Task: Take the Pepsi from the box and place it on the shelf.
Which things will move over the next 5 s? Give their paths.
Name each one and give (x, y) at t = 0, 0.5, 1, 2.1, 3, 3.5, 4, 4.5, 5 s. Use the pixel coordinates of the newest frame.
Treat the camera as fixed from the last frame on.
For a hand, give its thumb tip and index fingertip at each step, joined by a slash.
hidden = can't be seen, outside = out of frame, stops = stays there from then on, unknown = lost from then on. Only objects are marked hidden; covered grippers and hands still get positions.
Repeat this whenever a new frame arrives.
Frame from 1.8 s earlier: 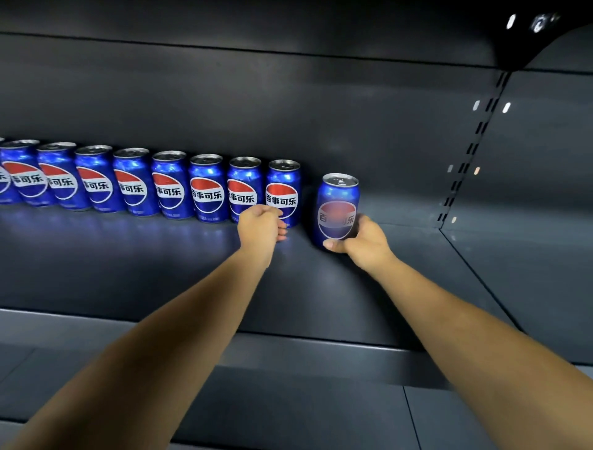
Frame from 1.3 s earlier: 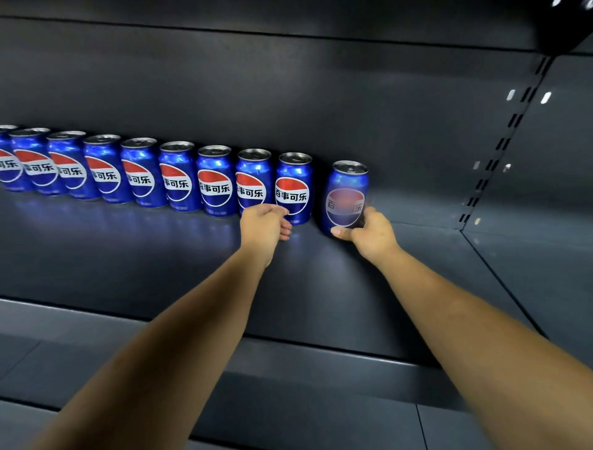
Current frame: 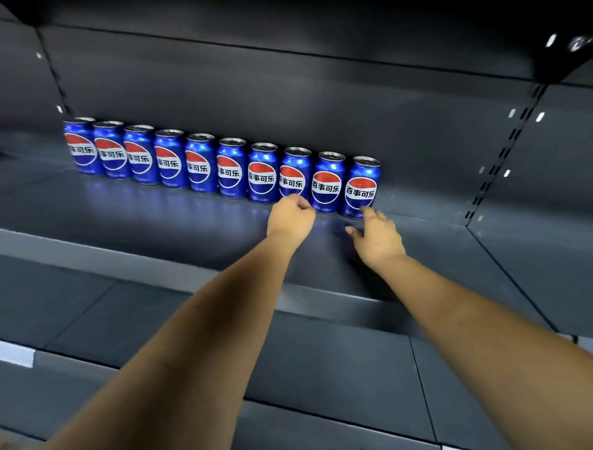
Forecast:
left hand: (305, 209)/(313, 212) (243, 236)/(256, 233) (197, 294)/(217, 293) (129, 417)/(157, 418) outside outside outside outside outside
right hand: (349, 226)/(361, 212) (327, 265)/(336, 247) (270, 336)/(299, 286) outside/(257, 380) outside outside outside outside outside

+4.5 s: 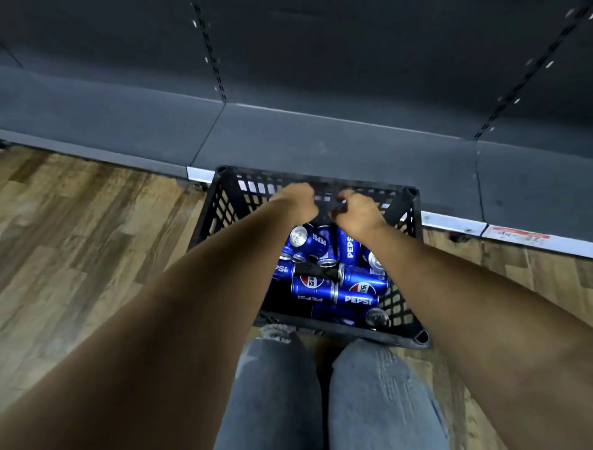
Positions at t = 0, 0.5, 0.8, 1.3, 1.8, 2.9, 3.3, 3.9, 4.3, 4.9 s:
blue Pepsi can: (363, 279) (363, 279) (363, 279) (363, 278) (335, 265) hidden hidden hidden hidden hidden
left hand: (309, 204)/(306, 204) (307, 249)/(305, 251) (302, 278)/(301, 283) (301, 275)/(300, 278) (300, 274)/(302, 279) unknown
right hand: (334, 212)/(335, 199) (331, 268)/(338, 256) (347, 285)/(347, 265) (350, 286)/(348, 259) (317, 272)/(336, 256) unknown

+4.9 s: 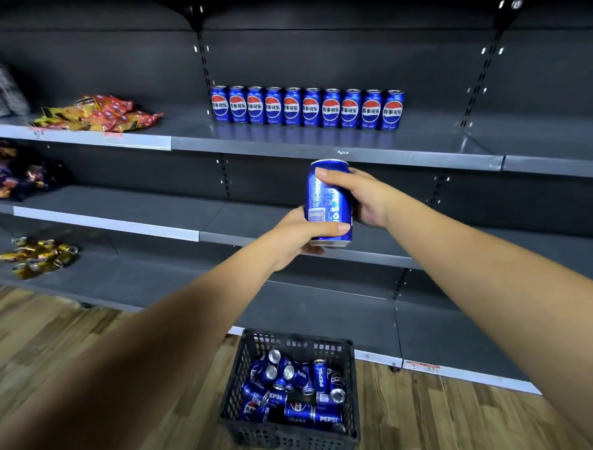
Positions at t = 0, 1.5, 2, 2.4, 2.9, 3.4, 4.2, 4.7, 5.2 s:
blue Pepsi can: (329, 202) (373, 195) (388, 191) (370, 182) (368, 149) (412, 122) (422, 117) (412, 113) (412, 113)
left hand: (347, 230)/(343, 215) (396, 221)/(372, 202) (409, 222)/(378, 200) (375, 209)/(375, 184) (366, 170)/(371, 154) (375, 135)/(384, 130) (395, 120)/(401, 121) (389, 127)/(395, 124) (388, 129)/(395, 127)
right hand: (311, 176)/(314, 177) (361, 162)/(359, 170) (375, 160)/(387, 167) (367, 196)/(362, 186) (358, 160)/(364, 149) (398, 128)/(415, 120) (412, 127)/(425, 116) (399, 130)/(416, 122) (399, 131)/(416, 123)

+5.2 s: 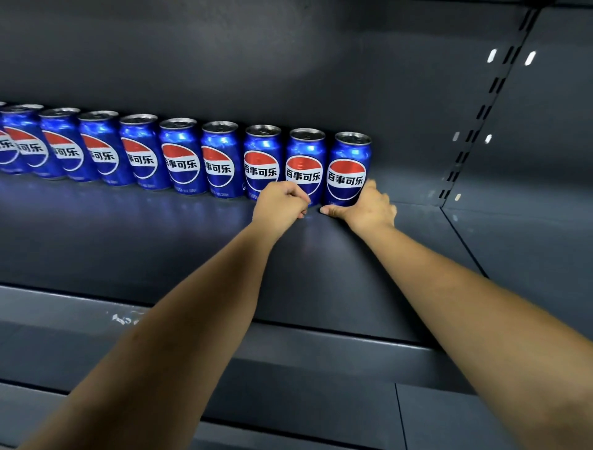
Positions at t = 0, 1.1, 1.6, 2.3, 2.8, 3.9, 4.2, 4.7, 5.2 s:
blue Pepsi can: (347, 171) (330, 193) stops
left hand: (297, 206)/(308, 205) (157, 326)/(171, 293) outside/(90, 423) outside outside outside outside outside outside
right hand: (320, 207)/(357, 189) (220, 320)/(240, 260) outside/(155, 419) outside outside outside outside outside outside

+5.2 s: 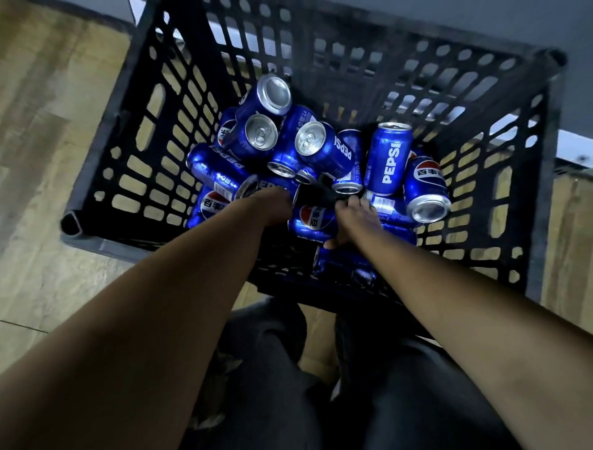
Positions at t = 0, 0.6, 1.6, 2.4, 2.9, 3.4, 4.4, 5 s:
blue Pepsi can: (320, 224) (349, 192) hidden hidden hidden hidden hidden hidden
left hand: (283, 206)/(285, 206) (294, 194)/(294, 195) unknown
right hand: (324, 244)/(339, 204) (360, 215)/(358, 159) unknown

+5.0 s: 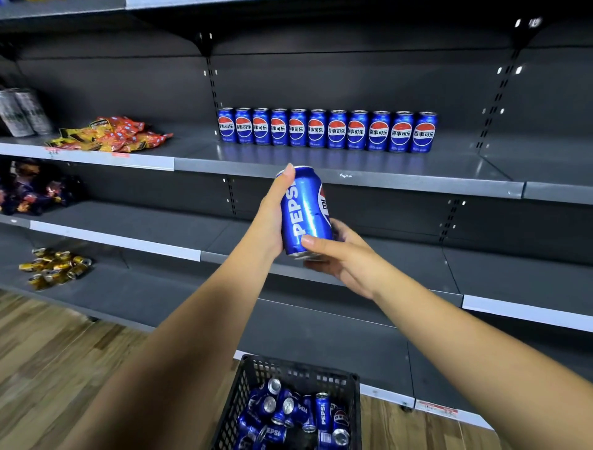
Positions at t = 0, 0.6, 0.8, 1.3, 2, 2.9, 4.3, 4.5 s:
blue Pepsi can: (304, 212) (333, 210) (319, 212) (311, 194) (419, 143) (452, 139) (450, 131) (450, 131)
left hand: (299, 171)/(317, 193) (328, 173)/(329, 183) (319, 172)/(323, 185) (280, 159)/(308, 182) (389, 162)/(393, 165) (420, 149)/(421, 154) (416, 148)/(417, 153) (427, 147)/(432, 149)
right hand: (299, 243)/(303, 219) (309, 247)/(345, 207) (302, 231)/(311, 219) (294, 219)/(312, 206) (401, 158)/(415, 153) (437, 153)/(449, 145) (443, 147)/(459, 135) (448, 148)/(459, 133)

